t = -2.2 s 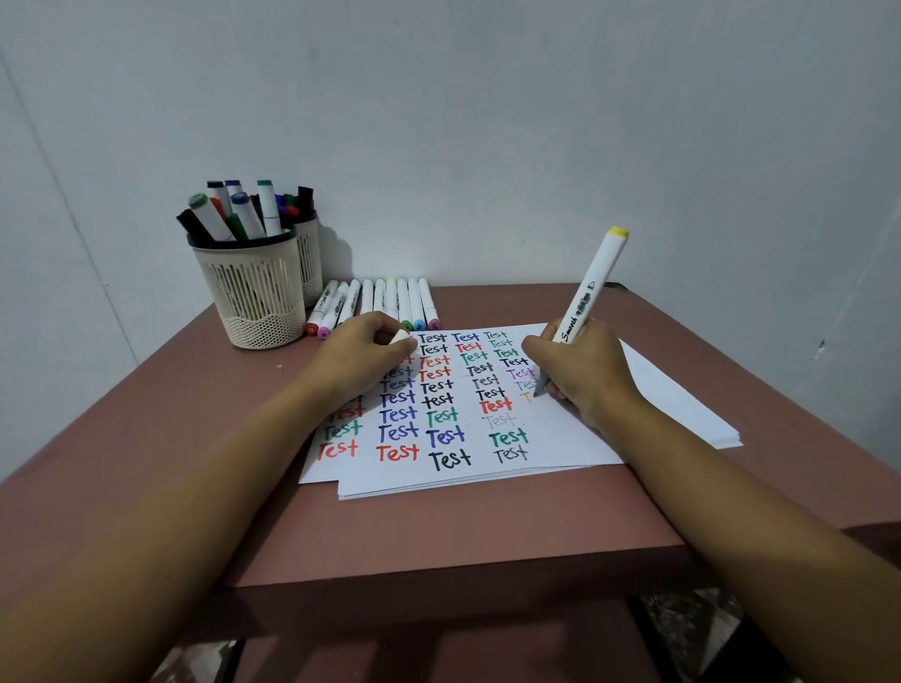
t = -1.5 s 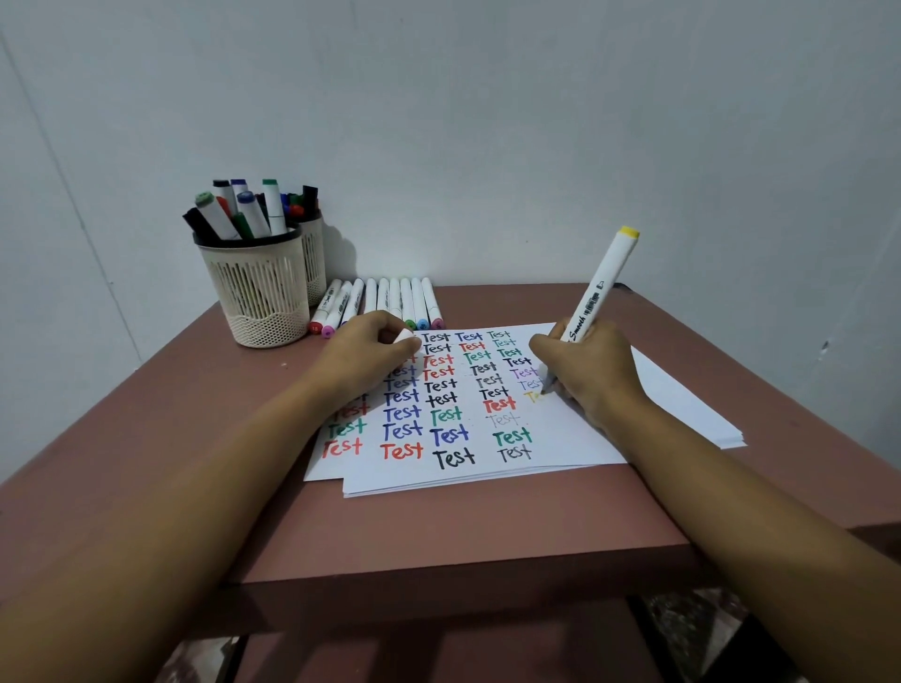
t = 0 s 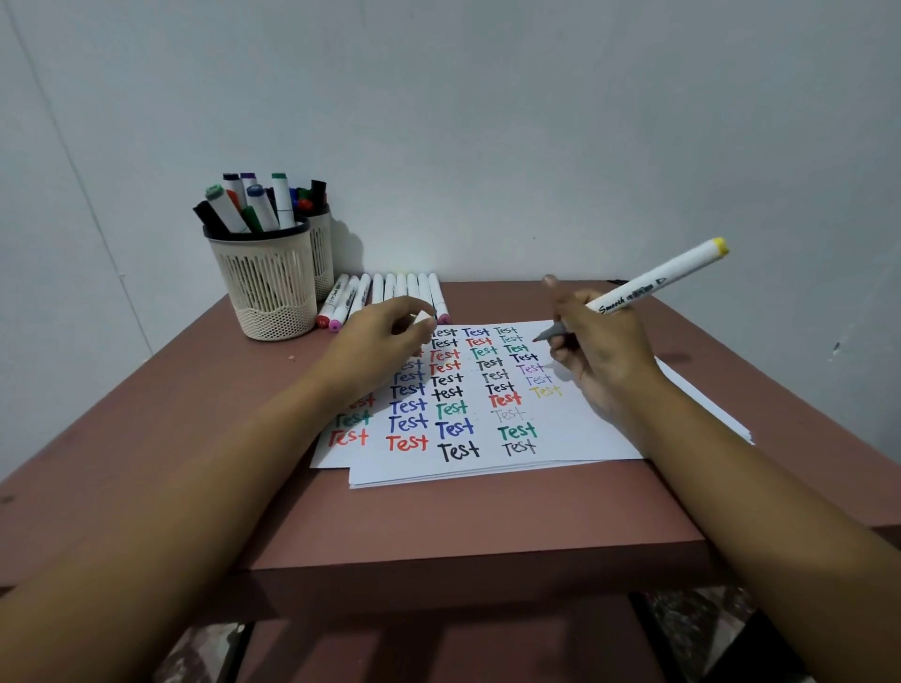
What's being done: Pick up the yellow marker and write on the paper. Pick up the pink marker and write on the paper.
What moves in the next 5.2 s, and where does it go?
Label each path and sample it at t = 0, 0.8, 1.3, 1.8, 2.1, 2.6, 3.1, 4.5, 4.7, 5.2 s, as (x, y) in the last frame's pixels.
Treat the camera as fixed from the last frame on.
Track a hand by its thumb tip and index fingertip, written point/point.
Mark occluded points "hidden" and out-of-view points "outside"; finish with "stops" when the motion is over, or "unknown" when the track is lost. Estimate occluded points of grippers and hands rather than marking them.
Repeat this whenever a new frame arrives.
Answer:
yellow marker: (633, 290) (556, 305) (535, 308) (517, 298) (445, 274) (300, 196) (235, 166) (270, 204) stops
pink marker: (438, 296) (438, 296) (438, 296) (438, 296) (438, 296) (438, 296) (438, 296) (438, 296) (431, 281) (470, 273)
yellow marker cap: (421, 318) (454, 335) (454, 328) (444, 309) (380, 269) (245, 127) (223, 125) hidden hidden hidden
left hand: (433, 315)/(439, 313) (465, 334)/(466, 294) (469, 330)/(466, 338) (454, 313)/(454, 308) (395, 269)/(394, 268) (261, 140)/(245, 114) (222, 113)/(213, 96) (421, 340)/(422, 330) (423, 341)/(423, 328) (423, 314)/(418, 283)
right hand: (541, 276)/(567, 309) (488, 316)/(492, 319) (479, 313)/(483, 322) (494, 287)/(499, 303) (522, 298)/(510, 310) (487, 356)/(486, 347) (485, 351)/(483, 345) (439, 303)/(452, 313) (449, 307)/(454, 310) (528, 284)/(521, 274)

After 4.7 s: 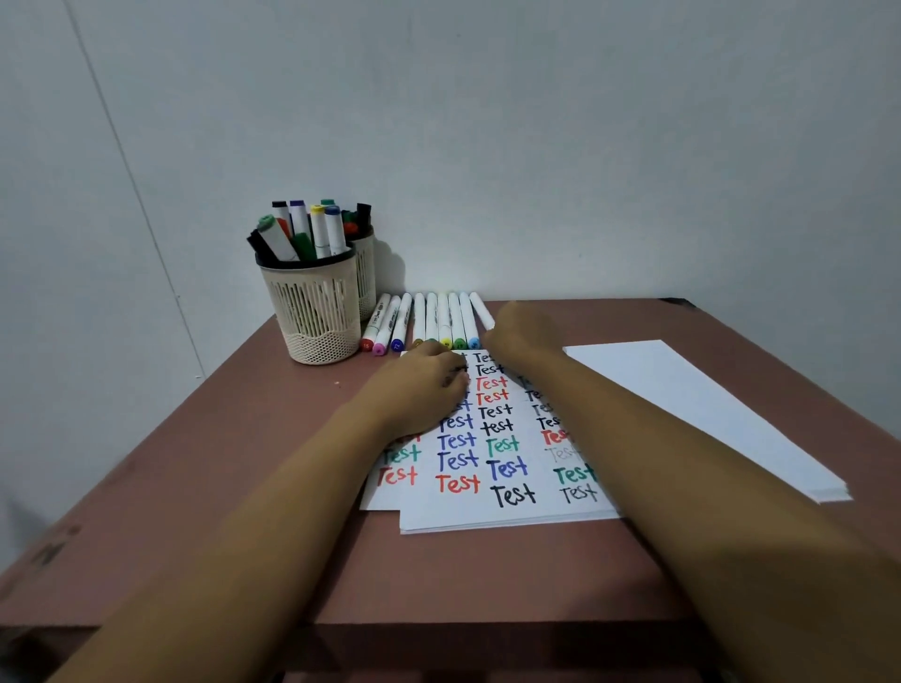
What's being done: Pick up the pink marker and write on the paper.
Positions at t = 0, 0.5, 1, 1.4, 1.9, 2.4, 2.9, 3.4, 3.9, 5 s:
pink marker: (483, 313) (532, 312) (556, 353) (603, 364) (606, 429) (599, 388) (646, 360) (751, 360) (734, 386) (737, 384)
left hand: (469, 368)/(467, 353) (470, 341)/(464, 308) (482, 354)/(467, 359) (521, 362)/(495, 375) (517, 371)/(513, 350) (520, 368)/(499, 372) (469, 334)/(476, 348) (470, 365)/(459, 338) (471, 367)/(461, 360) (473, 371)/(463, 363)
right hand: (494, 330)/(499, 333) (580, 309)/(572, 299) (584, 321)/(586, 311) (537, 327)/(535, 347) (527, 332)/(526, 388) (528, 338)/(521, 349) (579, 311)/(567, 323) (580, 329)/(619, 359) (615, 384)/(619, 396) (607, 380)/(626, 398)

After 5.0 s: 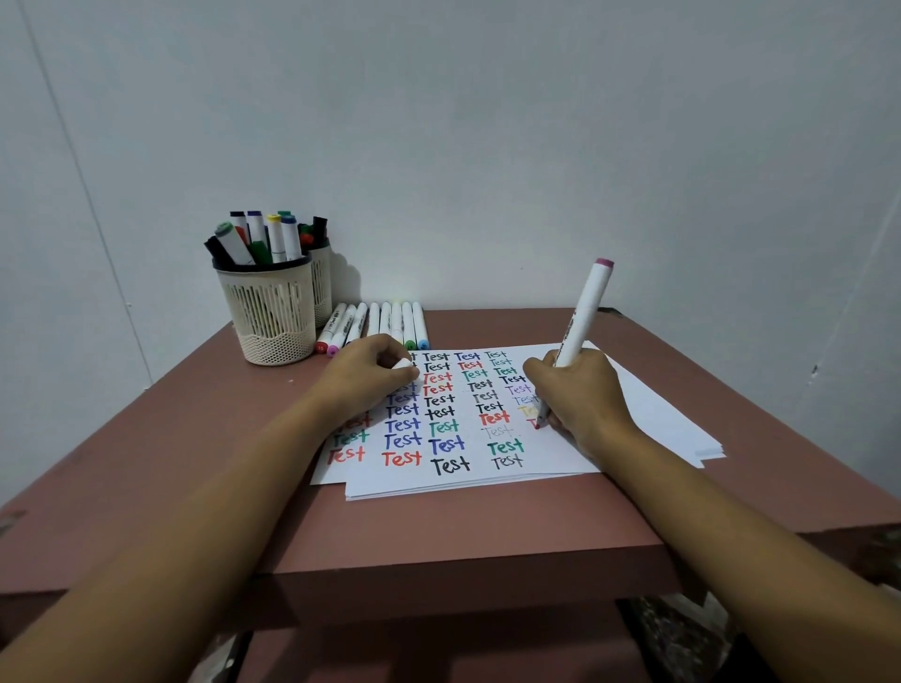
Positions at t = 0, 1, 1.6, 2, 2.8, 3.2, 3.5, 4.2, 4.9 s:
pink marker: (580, 327) (594, 327) (608, 329) (593, 326) (634, 320) (559, 310) (539, 321) (511, 328) (513, 325)
pink marker cap: (403, 365) (403, 364) (404, 364) (402, 364) (406, 342) (424, 348) (438, 349) (442, 353) (452, 342)
left hand: (420, 366)/(411, 359) (419, 365)/(410, 359) (418, 365)/(411, 359) (418, 365)/(409, 358) (411, 332)/(418, 332) (435, 343)/(439, 325) (436, 343)/(440, 342) (443, 338)/(454, 357) (449, 332)/(456, 346)
right hand: (535, 368)/(548, 381) (554, 360)/(557, 374) (563, 354)/(565, 369) (558, 356)/(561, 372) (557, 309)/(571, 342) (505, 326)/(507, 333) (480, 322)/(479, 335) (458, 330)/(462, 339) (464, 320)/(467, 334)

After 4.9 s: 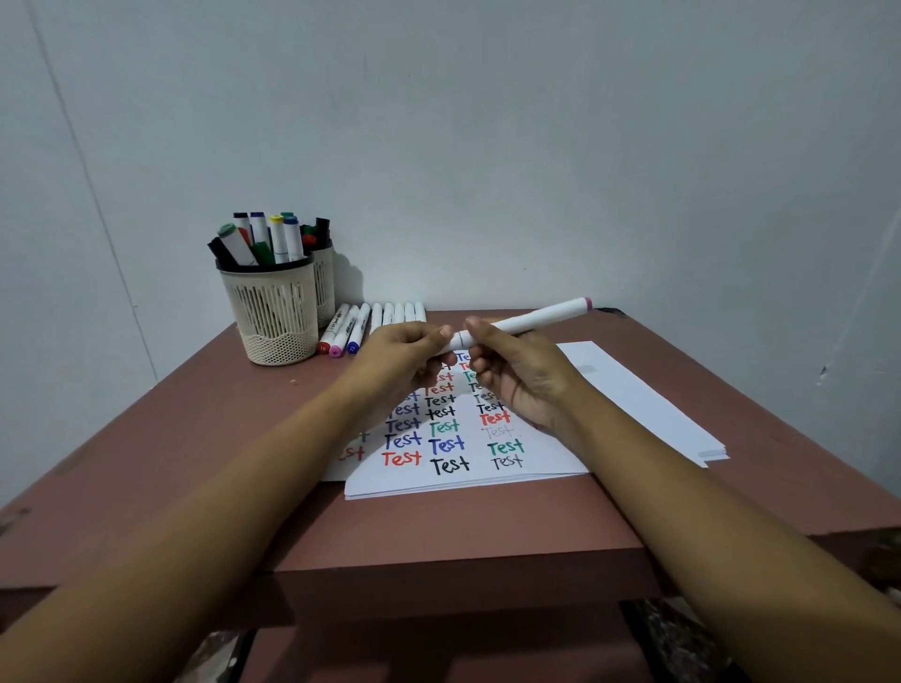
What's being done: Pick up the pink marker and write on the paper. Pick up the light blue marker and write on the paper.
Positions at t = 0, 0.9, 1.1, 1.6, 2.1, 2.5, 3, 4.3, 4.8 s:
pink marker: (514, 325) (285, 209) (249, 173) (269, 207) (287, 239) stops
light blue marker: (420, 313) (420, 313) (420, 313) (420, 313) (420, 313) (420, 313) (437, 306) (489, 323) (539, 322)
left hand: (450, 332)/(456, 346) (263, 158)/(255, 138) (229, 119)/(212, 97) (279, 215)/(277, 211) (403, 333)/(409, 329) (418, 371)/(421, 362) (415, 363)/(415, 347) (452, 346)/(444, 338) (401, 335)/(418, 337)
right hand: (465, 320)/(468, 334) (475, 373)/(474, 381) (472, 370)/(471, 375) (473, 371)/(470, 374) (468, 374)/(471, 368) (432, 334)/(442, 345) (475, 303)/(481, 303) (469, 328)/(465, 337) (504, 317)/(512, 323)

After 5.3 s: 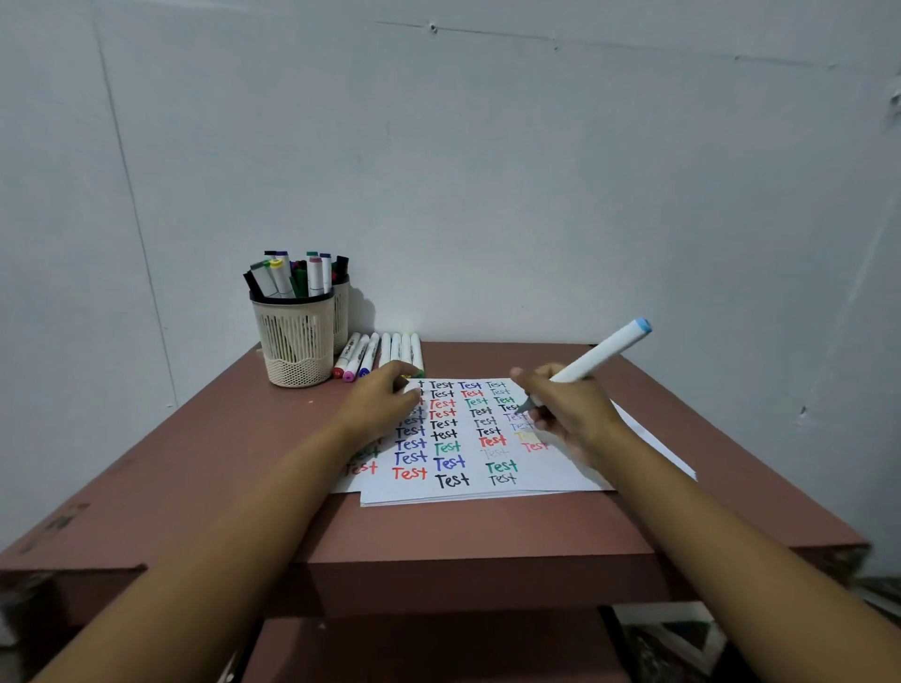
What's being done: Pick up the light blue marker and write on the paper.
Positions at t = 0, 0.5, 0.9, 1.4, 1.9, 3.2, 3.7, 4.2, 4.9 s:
light blue marker: (587, 362) (583, 375) (581, 374) (577, 374) (586, 376) (600, 376) (597, 371) (618, 372) (541, 347)
light blue marker cap: (410, 386) (410, 388) (412, 389) (411, 388) (411, 388) (411, 390) (411, 389) (413, 386) (433, 377)
left hand: (418, 386)/(418, 367) (419, 388)/(420, 378) (418, 389)/(421, 381) (418, 389)/(421, 381) (419, 389)/(422, 381) (419, 389)/(422, 381) (419, 390)/(422, 382) (417, 382)/(422, 377) (445, 376)/(438, 366)
right hand: (512, 372)/(538, 390) (540, 406)/(544, 417) (540, 404)/(548, 416) (536, 408)/(546, 423) (546, 404)/(552, 418) (562, 399)/(564, 414) (560, 398)/(560, 412) (569, 388)/(573, 404) (483, 357)/(482, 363)

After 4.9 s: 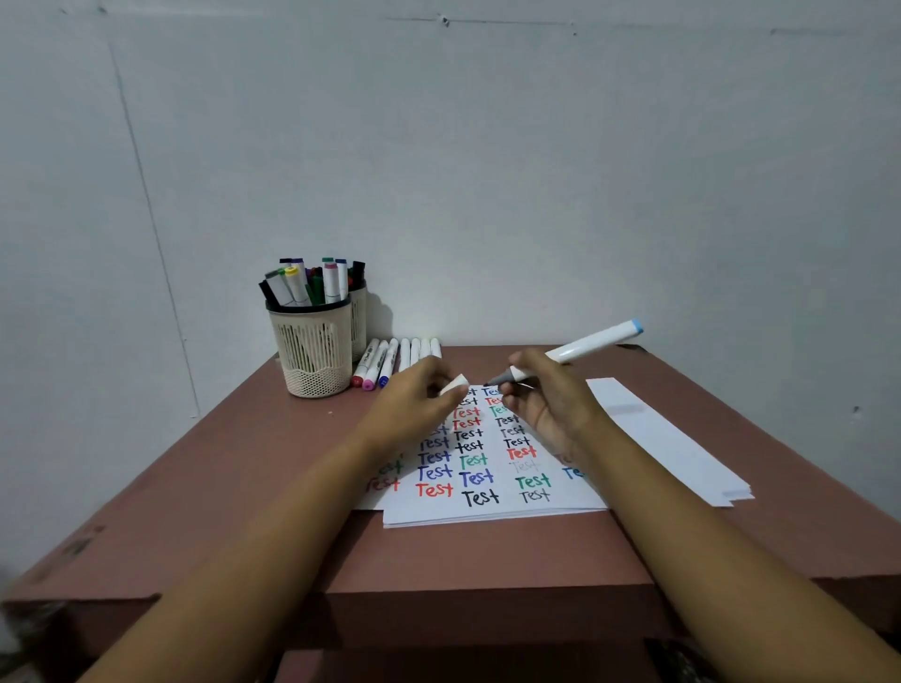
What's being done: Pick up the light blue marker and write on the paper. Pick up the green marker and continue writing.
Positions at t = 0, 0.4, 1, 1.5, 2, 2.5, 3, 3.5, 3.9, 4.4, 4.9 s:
light blue marker: (570, 351) (558, 354) (541, 359) (538, 364) (474, 343) (323, 249) (305, 257) (313, 274) (319, 286) stops
light blue marker cap: (455, 384) (461, 386) (476, 383) (477, 381) (414, 340) (279, 201) hidden hidden hidden hidden hidden
left hand: (468, 384)/(460, 373) (471, 383)/(472, 382) (477, 376)/(470, 399) (478, 377)/(470, 402) (429, 338)/(433, 343) (292, 205)/(273, 185) (304, 227)/(295, 205) (334, 276)/(330, 259) (416, 402)/(412, 383) stops
right hand: (507, 362)/(507, 369) (498, 360)/(497, 369) (478, 367)/(486, 376) (479, 366)/(488, 380) (533, 334)/(517, 359) (491, 401)/(489, 401) (487, 403)/(487, 396) (488, 403)/(489, 395) (489, 407)/(489, 401) (446, 363)/(456, 372) (471, 354)/(479, 351)

